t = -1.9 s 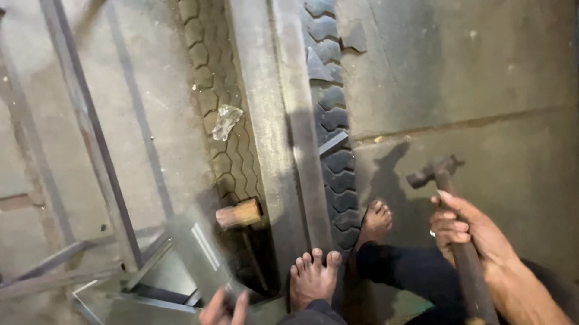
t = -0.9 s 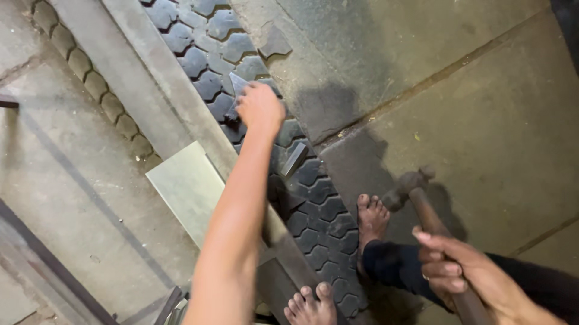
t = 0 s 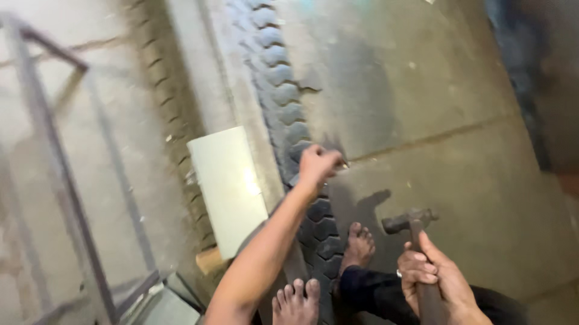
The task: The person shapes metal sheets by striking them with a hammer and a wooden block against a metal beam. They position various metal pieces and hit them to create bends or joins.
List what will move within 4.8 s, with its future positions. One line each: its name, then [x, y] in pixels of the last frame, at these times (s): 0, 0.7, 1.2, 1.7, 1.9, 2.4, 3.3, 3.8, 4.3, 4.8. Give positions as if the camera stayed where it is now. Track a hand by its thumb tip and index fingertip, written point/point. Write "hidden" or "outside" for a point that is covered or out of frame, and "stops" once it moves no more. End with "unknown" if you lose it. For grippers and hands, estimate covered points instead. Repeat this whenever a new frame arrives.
ball-peen hammer: [422, 257] [271, 279] [310, 232] [268, 220] [185, 233] [173, 212] [204, 193] [151, 142] [76, 69] [98, 97]
wide flat steel chisel: [336, 161] [243, 177] [259, 198] [269, 158] [274, 145] [279, 141] [274, 120] [215, 54] [278, 87] [270, 88]
left hand: [332, 154]/[326, 157] [212, 215]/[199, 210] [221, 228]/[220, 219] [229, 206]/[228, 204] [237, 195]/[237, 200] [242, 188]/[242, 195] [233, 172]/[239, 178] [211, 122]/[214, 127] [225, 128]/[232, 136] [225, 126]/[231, 135]
right hand: [424, 229]/[409, 240] [263, 305]/[258, 279] [303, 243]/[307, 242] [271, 236]/[273, 228] [220, 288]/[217, 237] [180, 235]/[194, 206] [188, 205]/[202, 181] [100, 209]/[79, 174] [76, 90]/[108, 59] [105, 119]/[128, 93]

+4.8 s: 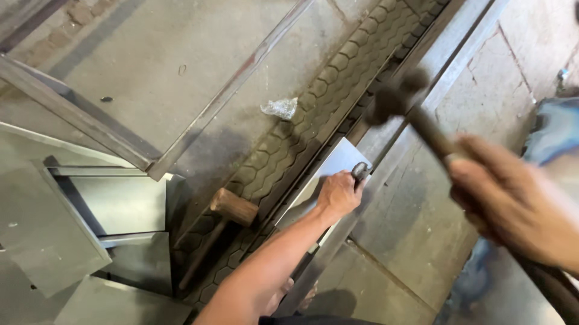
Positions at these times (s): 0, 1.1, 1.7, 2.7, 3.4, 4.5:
ball-peen hammer: [443, 153] [412, 244] outside outside hidden [332, 316]
wide flat steel chisel: [359, 173] [311, 199] hidden hidden hidden hidden
left hand: [366, 184]/[354, 188] [313, 201]/[310, 205] outside/[364, 323] outside [334, 302]/[333, 274] [242, 296]/[244, 286]
right hand: [452, 175]/[446, 164] [411, 245]/[399, 243] [346, 320]/outside [340, 311]/[338, 317] [320, 314]/[319, 319] [326, 303]/[328, 321]

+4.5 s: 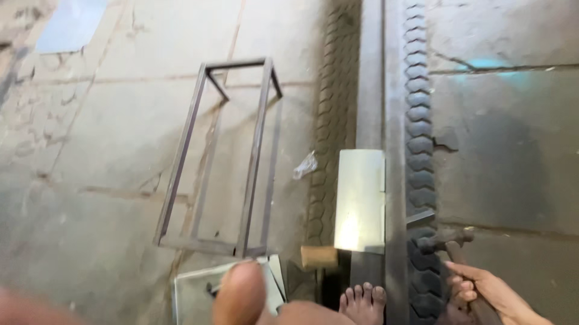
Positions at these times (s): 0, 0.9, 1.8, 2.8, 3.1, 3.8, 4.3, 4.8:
ball-peen hammer: [460, 266] outside [480, 299] [494, 304] outside outside outside outside
small metal sheet with folded tabs: [360, 200] [360, 200] [354, 171] [357, 182] stops
left hand: [369, 288]/[367, 280] outside/[287, 320] [339, 168]/[340, 167] [272, 213]/[272, 209] [290, 254]/[289, 246] [316, 271]/[310, 265] [414, 234]/[410, 232] [385, 231]/[374, 223]
right hand: [446, 258]/[457, 272] [443, 290]/[443, 299] [463, 276]/[471, 292] [478, 280]/[474, 286] [486, 299]/[489, 308] outside outside outside

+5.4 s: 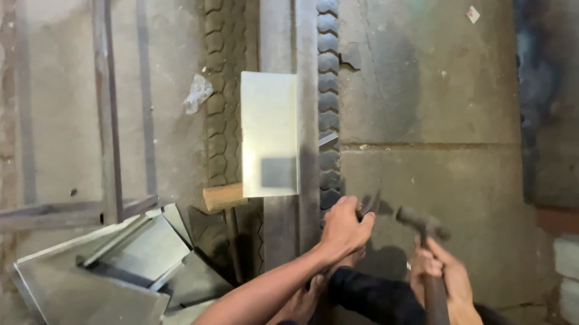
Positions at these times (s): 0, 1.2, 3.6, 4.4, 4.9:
ball-peen hammer: [430, 262] [314, 171] [432, 257] [399, 213] [273, 63]
wide flat steel chisel: [367, 207] [275, 162] hidden hidden hidden
short narrow steel bar: [328, 140] hidden [318, 139] [268, 99] [263, 81]
left hand: [369, 211]/[354, 208] [282, 161]/[275, 168] [328, 145]/[325, 143] [276, 77]/[269, 90] [274, 78]/[270, 93]
right hand: [432, 242]/[422, 244] [301, 173]/[283, 128] [444, 266]/[436, 278] [407, 215]/[396, 217] [310, 133]/[288, 20]

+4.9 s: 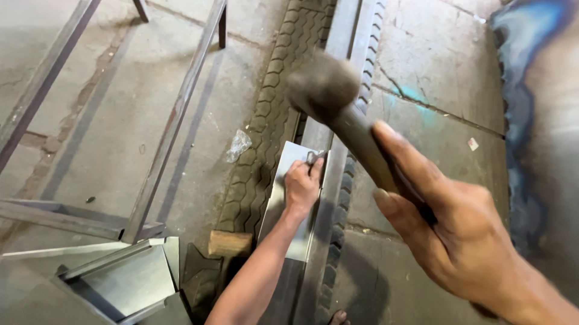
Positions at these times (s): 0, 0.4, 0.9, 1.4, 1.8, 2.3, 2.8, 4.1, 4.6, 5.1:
ball-peen hammer: [375, 158] [387, 182] [371, 211] [370, 235] [352, 231] [409, 269] [346, 298] [375, 285] [383, 269] [382, 266]
small metal sheet with folded tabs: [291, 200] [291, 200] [291, 200] [291, 200] [291, 200] [291, 200] [291, 200] [243, 173] [250, 206] [253, 213]
short narrow steel bar: [313, 159] [321, 157] [316, 199] [318, 214] [319, 227] [304, 241] [302, 283] hidden hidden outside
left hand: [320, 158]/[313, 168] [327, 165]/[314, 173] [319, 201]/[313, 200] [322, 212]/[317, 204] [318, 220]/[314, 219] [310, 231]/[298, 231] [303, 252]/[295, 256] [242, 199]/[237, 182] [244, 229]/[238, 217] outside
right hand: [389, 202]/[393, 140] [370, 178]/[372, 146] [382, 251]/[372, 183] [390, 281]/[372, 201] [349, 251]/[333, 202] [396, 278]/[392, 225] [340, 307]/[326, 258] [383, 287]/[377, 292] [376, 263]/[379, 274] [382, 262]/[385, 273]

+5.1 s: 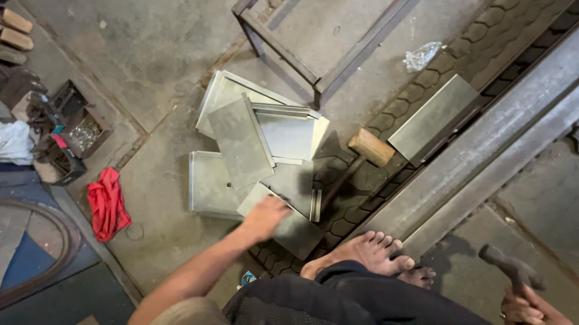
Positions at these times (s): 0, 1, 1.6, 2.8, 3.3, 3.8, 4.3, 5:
ball-peen hammer: [518, 284] outside outside outside [576, 203] [556, 196] [571, 146] outside
small metal sheet with folded tabs: [284, 221] [471, 176] [477, 171] stops
wide flat steel chisel: hidden hidden hidden [448, 194] [485, 209] [482, 207] [482, 197] [531, 162]
left hand: [274, 213]/[283, 206] [452, 163]/[473, 165] [335, 181]/[343, 174] [455, 193]/[439, 203] [486, 221]/[472, 220] [486, 216]/[474, 217] [488, 204]/[477, 207] [541, 173]/[520, 179]
right hand: [519, 281]/[516, 292] outside outside outside outside [549, 227]/[550, 170] outside outside

